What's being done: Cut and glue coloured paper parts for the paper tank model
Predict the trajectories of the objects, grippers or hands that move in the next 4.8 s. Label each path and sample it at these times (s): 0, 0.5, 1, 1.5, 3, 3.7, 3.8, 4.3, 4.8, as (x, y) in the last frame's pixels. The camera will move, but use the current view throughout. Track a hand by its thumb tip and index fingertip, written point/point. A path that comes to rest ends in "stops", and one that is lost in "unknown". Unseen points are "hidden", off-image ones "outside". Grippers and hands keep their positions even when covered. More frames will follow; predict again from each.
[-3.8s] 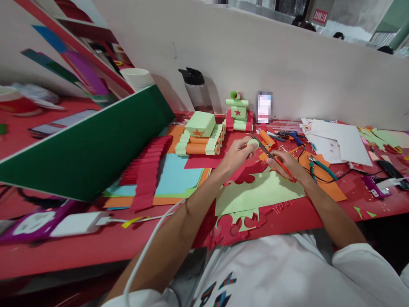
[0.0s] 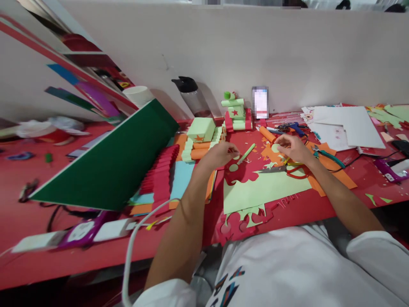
light green paper disc: (275, 148) (276, 149) (275, 151) (275, 151) (269, 144) (267, 142) (267, 142) (265, 140) (260, 145)
light green paper disc: (233, 167) (232, 167) (230, 169) (232, 174) (251, 153) (252, 160) (252, 160) (246, 157) (237, 154)
orange paper tube: (267, 134) (267, 134) (267, 134) (267, 134) (266, 133) (264, 135) (261, 137) (257, 150) (257, 155)
left hand: (238, 154)/(238, 157) (230, 170)/(233, 165) (228, 166)/(231, 168) (229, 176)/(228, 172) (248, 152)/(248, 153) (247, 160)/(252, 159) (245, 156)/(252, 151) (255, 157)/(259, 150) (268, 161)/(265, 160)
right hand: (277, 147)/(276, 145) (276, 149)/(275, 147) (275, 149)/(275, 148) (276, 150)/(275, 149) (272, 146)/(270, 148) (271, 141)/(268, 143) (271, 141)/(268, 143) (269, 141)/(269, 143) (265, 149)/(259, 151)

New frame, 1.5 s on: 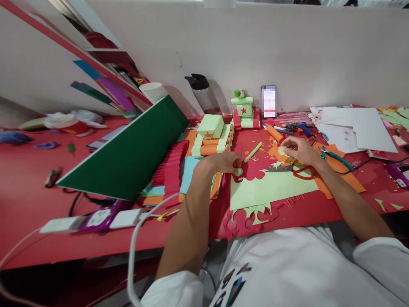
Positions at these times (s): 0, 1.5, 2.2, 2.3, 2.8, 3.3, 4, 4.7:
light green paper disc: (282, 151) (276, 144) (275, 142) (275, 142) (274, 139) (269, 144) (266, 148) (266, 146)
light green paper disc: (238, 171) (258, 152) (259, 159) (259, 159) (253, 156) (246, 152) stops
orange paper tube: (275, 134) (274, 133) (272, 135) (269, 136) (265, 149) (265, 154) stops
left hand: (235, 173)/(235, 169) (255, 151)/(255, 152) (254, 159)/(259, 158) (253, 155)/(259, 149) (262, 156)/(266, 149) (276, 160)/(272, 160) (281, 160)/(274, 158) (278, 159)/(275, 154)
right hand: (283, 150)/(282, 148) (279, 145)/(276, 148) (279, 141)/(275, 143) (278, 141)/(275, 142) (279, 141)/(278, 143) (274, 148)/(268, 150) (275, 157)/(264, 154) (274, 152)/(262, 150)

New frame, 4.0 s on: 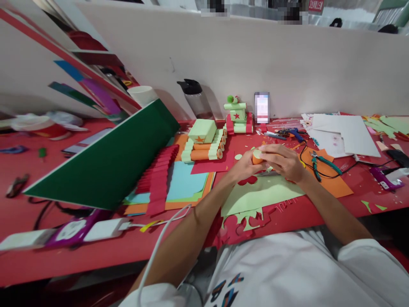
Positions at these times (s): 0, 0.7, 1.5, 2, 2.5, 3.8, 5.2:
left hand: (273, 165)/(266, 163) (270, 164)/(268, 159) (265, 158)/(262, 152) (268, 157)/(265, 150) (270, 158)/(265, 153) (268, 161)/(269, 153) (269, 161)/(269, 155)
right hand: (267, 162)/(255, 159) (266, 157)/(254, 155) (264, 157)/(252, 151) (263, 156)/(256, 145) (264, 153)/(256, 150) (264, 154)/(256, 150) (265, 154)/(261, 154)

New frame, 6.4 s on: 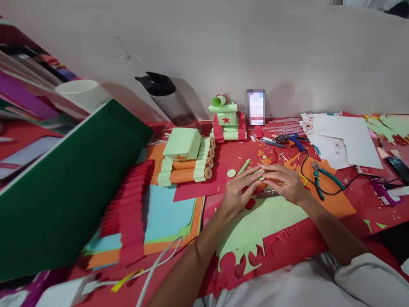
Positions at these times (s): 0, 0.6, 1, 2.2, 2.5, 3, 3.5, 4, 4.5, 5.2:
light green paper disc: (261, 177) (259, 180) (257, 183) (259, 181) (260, 179) (260, 177) (261, 178) (260, 177) (259, 178) (247, 180)
orange paper tube: (261, 185) hidden hidden hidden (260, 185) (260, 184) (261, 183) (261, 183) (260, 183) (260, 152)
left hand: (259, 182)/(266, 172) (258, 185)/(261, 173) (256, 185)/(259, 173) (256, 184)/(262, 175) (256, 183)/(261, 177) (259, 183)/(259, 170) (257, 180)/(261, 170) (257, 182)/(262, 173) (256, 181)/(262, 175) (243, 171)/(245, 173)
right hand: (265, 181)/(260, 177) (261, 185)/(264, 182) (260, 187)/(262, 183) (261, 187)/(262, 182) (262, 185)/(261, 178) (263, 185)/(263, 174) (262, 186)/(263, 171) (263, 186)/(262, 171) (263, 186)/(262, 171) (260, 158)/(263, 144)

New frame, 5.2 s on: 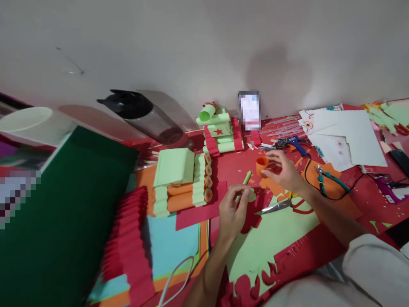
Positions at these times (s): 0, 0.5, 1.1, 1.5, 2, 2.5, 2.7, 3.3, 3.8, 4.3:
orange paper tube: (262, 165) (257, 165) (257, 165) (256, 164) (256, 161) (252, 160) (254, 162) stops
blue hot glue gun: (293, 143) (293, 143) (290, 145) (293, 134) (291, 141) (296, 131) (300, 126) (291, 133) (287, 145) (282, 149)
left hand: (246, 190)/(249, 190) (240, 178)/(242, 179) (230, 167)/(232, 163) (262, 173)/(259, 152) (263, 165)/(260, 155) (259, 163)/(256, 156) stops
right hand: (262, 172)/(264, 156) (266, 163)/(265, 146) (293, 150)/(301, 154) (298, 143)/(303, 147) (298, 147)/(302, 148) unknown

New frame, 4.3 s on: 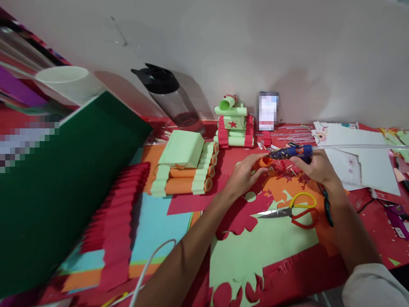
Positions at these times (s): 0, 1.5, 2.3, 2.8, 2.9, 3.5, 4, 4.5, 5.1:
right hand: (288, 157)/(291, 161) (292, 154)/(290, 155) (294, 154)/(291, 153) (294, 154)/(293, 156) (294, 154)/(293, 156) (293, 156)/(293, 157) (292, 157)/(295, 162) (293, 156)/(296, 161) (291, 158)/(300, 167)

